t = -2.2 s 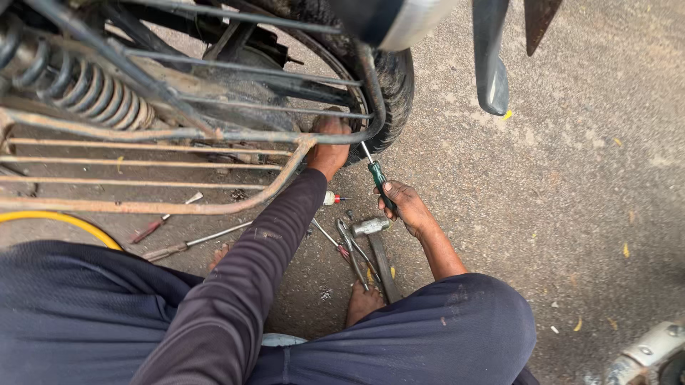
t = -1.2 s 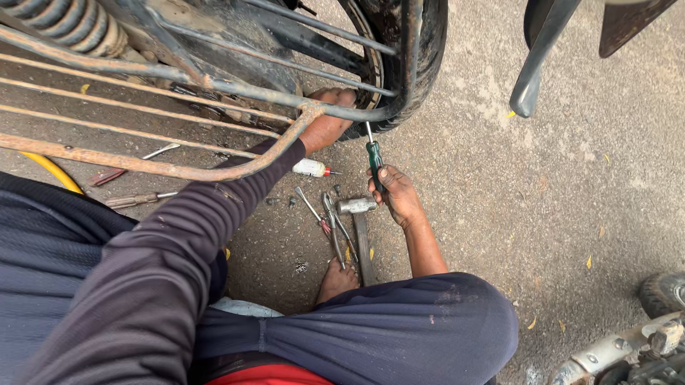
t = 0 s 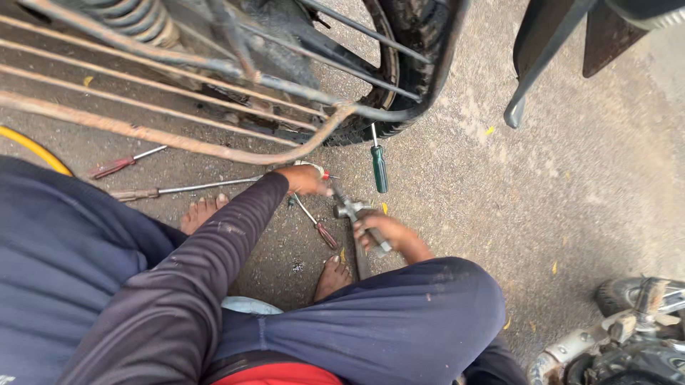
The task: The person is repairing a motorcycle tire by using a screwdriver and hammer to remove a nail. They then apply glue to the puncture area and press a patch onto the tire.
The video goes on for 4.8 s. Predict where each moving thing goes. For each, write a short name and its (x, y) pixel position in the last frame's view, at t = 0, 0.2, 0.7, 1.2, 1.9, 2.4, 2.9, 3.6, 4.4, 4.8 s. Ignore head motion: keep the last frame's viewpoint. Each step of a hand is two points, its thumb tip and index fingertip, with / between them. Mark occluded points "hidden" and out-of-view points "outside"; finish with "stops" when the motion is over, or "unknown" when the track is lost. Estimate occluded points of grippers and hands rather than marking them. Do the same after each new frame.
green-handled screwdriver: (378, 159) (378, 159) (378, 159) (378, 159) (378, 159) (378, 159) (378, 159) (402, 128) (448, 115) (460, 111)
metal pliers: (358, 218) (391, 174) (362, 94) (357, 112) (373, 93) (376, 146) (356, 149) (369, 177) stops
left hand: (331, 194)/(317, 189) (366, 159)/(363, 165) (366, 77)/(365, 73) (371, 82)/(364, 91) (392, 111)/(388, 113) (386, 130)/(399, 135) (366, 122)/(367, 123) (357, 116)/(351, 111) (365, 106)/(356, 108) (344, 103)/(326, 103)
right hand: (352, 225)/(348, 217) (403, 196)/(391, 177) (345, 120)/(357, 95) (342, 119)/(343, 116) (367, 138)/(386, 133) (386, 157)/(403, 135) (351, 149)/(346, 151) (374, 137)/(371, 135) (401, 121)/(389, 130) (406, 121)/(392, 126)

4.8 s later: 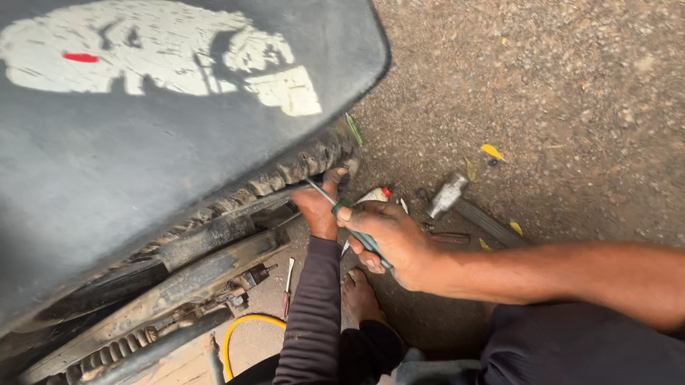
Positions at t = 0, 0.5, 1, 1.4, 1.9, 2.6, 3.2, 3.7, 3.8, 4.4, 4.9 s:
green-handled screwdriver: (347, 218) (379, 213) (378, 244) (369, 237) (379, 236) (596, 233) stops
long screwdriver with brownish handle: (346, 247) (346, 247) (346, 247) (346, 247) hidden hidden (446, 228) (447, 209) (432, 229) (424, 234) (443, 228)
left hand: (340, 175)/(326, 198) (342, 179)/(332, 195) (351, 173)/(326, 174) (355, 173)/(338, 165) (360, 251)/(351, 238) (375, 219)/(374, 207) (346, 199)/(357, 197) (347, 199)/(324, 187) (352, 201)/(323, 183) (341, 201)/(326, 194) (344, 187)/(343, 183)
right hand: (353, 215)/(350, 230) (377, 212)/(371, 187) (378, 221)/(378, 213) (382, 224)/(372, 201) (387, 229)/(382, 202) (450, 277)/(431, 219) (471, 245)/(465, 263) (435, 234)/(430, 249) (437, 236)/(430, 247) (434, 261)/(439, 270) (475, 271)/(441, 235)

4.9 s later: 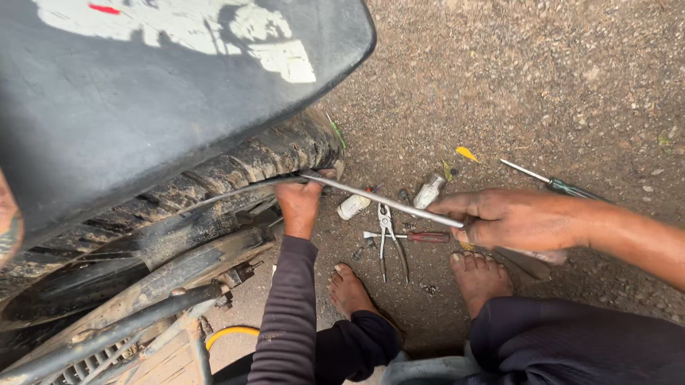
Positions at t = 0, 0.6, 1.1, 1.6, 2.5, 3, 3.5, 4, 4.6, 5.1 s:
long screwdriver with brownish handle: (430, 216) (432, 202) (410, 220) (430, 189) (418, 167) (418, 148) (416, 158) (398, 214) (415, 210) (413, 204)
left hand: (327, 172)/(327, 168) (325, 172)/(324, 168) (327, 166)/(319, 166) (326, 166)/(321, 166) (326, 160)/(315, 168) (326, 158)/(306, 162) (325, 159)/(313, 169) (334, 171)/(326, 171) (325, 169)/(327, 165) (330, 166)/(326, 163)
right hand: (454, 241)/(421, 209) (475, 224)/(446, 195) (444, 262)/(424, 234) (446, 212)/(428, 193) (448, 186)/(444, 162) (448, 154)/(455, 141) (443, 164)/(446, 150) (408, 228)/(415, 230) (403, 220)/(425, 228) (406, 220)/(411, 225)

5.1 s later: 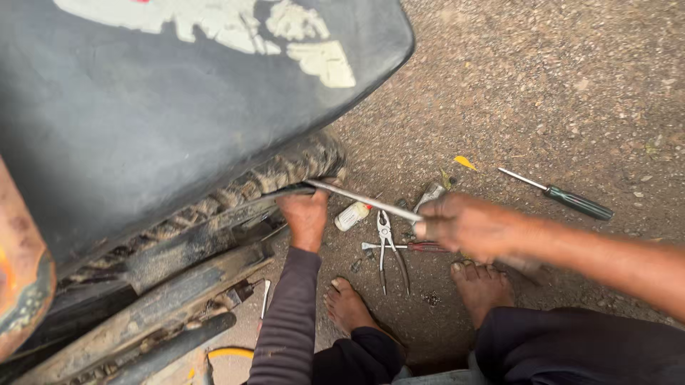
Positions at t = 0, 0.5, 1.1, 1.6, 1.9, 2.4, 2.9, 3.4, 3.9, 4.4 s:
green-handled screwdriver: (557, 194) (557, 194) (557, 194) (557, 194) (557, 194) (557, 194) (557, 194) (557, 194) (567, 197) (463, 193)
long screwdriver with brownish handle: (417, 219) (388, 256) (395, 245) (401, 263) (394, 259) (392, 253) (392, 255) (398, 262) (394, 250) (391, 257)
left hand: (327, 179)/(323, 176) (329, 185)/(323, 185) (435, 267)/(490, 270) (464, 294)/(465, 305) (464, 293)/(459, 303) (460, 292)/(455, 306) (465, 293)/(457, 312) (466, 293)/(459, 311) (469, 303)/(463, 325) (460, 304)/(448, 322)
right hand: (411, 236)/(414, 240) (385, 253)/(401, 281) (406, 226)/(385, 228) (314, 245)/(297, 191) (323, 231)/(320, 192) (331, 242)/(360, 230) (320, 233)/(308, 186) (328, 238)/(317, 191) (573, 201)/(585, 195) (481, 214)/(478, 196)

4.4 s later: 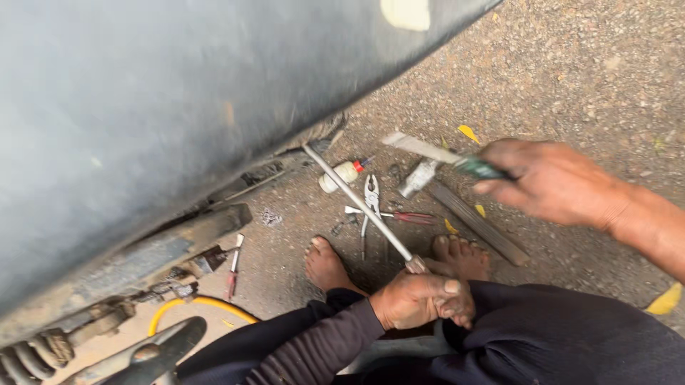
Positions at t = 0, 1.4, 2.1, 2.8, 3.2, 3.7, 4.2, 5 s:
green-handled screwdriver: (473, 166) hidden (372, 176) (330, 197) (298, 212) (416, 137) (383, 150) (361, 156)
long screwdriver with brownish handle: (383, 228) (396, 248) (382, 226) (382, 217) (413, 253) (381, 219) stops
left hand: (452, 285)/(436, 303) (459, 284)/(444, 307) (452, 270)/(440, 288) (451, 263)/(453, 271) (447, 262)/(453, 268) (452, 262)/(448, 274) (450, 259)/(447, 273) (452, 243)/(449, 256)
right hand: (487, 192)/(484, 171) (380, 186)/(382, 190) (390, 195)/(374, 157) (331, 231)/(313, 187) (321, 262)/(302, 209) (428, 171)/(422, 151) (408, 179)/(385, 147) (366, 191)/(373, 180)

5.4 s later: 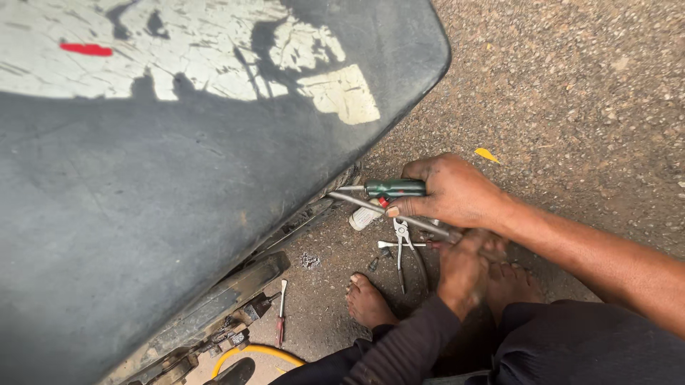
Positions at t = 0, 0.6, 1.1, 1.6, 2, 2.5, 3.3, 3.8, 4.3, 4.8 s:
green-handled screwdriver: (380, 188) (380, 189) hidden hidden hidden hidden (389, 227) (399, 211) (413, 190) (381, 195)
long screwdriver with brownish handle: (414, 221) (409, 257) (362, 212) (320, 170) (321, 182) (323, 197) (401, 243) (395, 244) (402, 251) (400, 249)
left hand: (484, 226)/(482, 231) (486, 284)/(483, 287) (491, 286)/(489, 285) (478, 283)/(478, 283) (478, 280)/(481, 280) (474, 287)/(483, 273) (477, 266)/(480, 263) (466, 271)/(470, 269) (472, 282)/(475, 284) (465, 277)/(468, 279)
right hand: (394, 217)/(408, 195) (395, 205)/(392, 171) (369, 246)/(364, 220) (381, 236)/(338, 187) (273, 343)/(277, 301) (320, 357)/(322, 321) (375, 195)/(376, 204) (399, 243)/(371, 220) (439, 206)/(411, 178) (392, 205)/(379, 182)

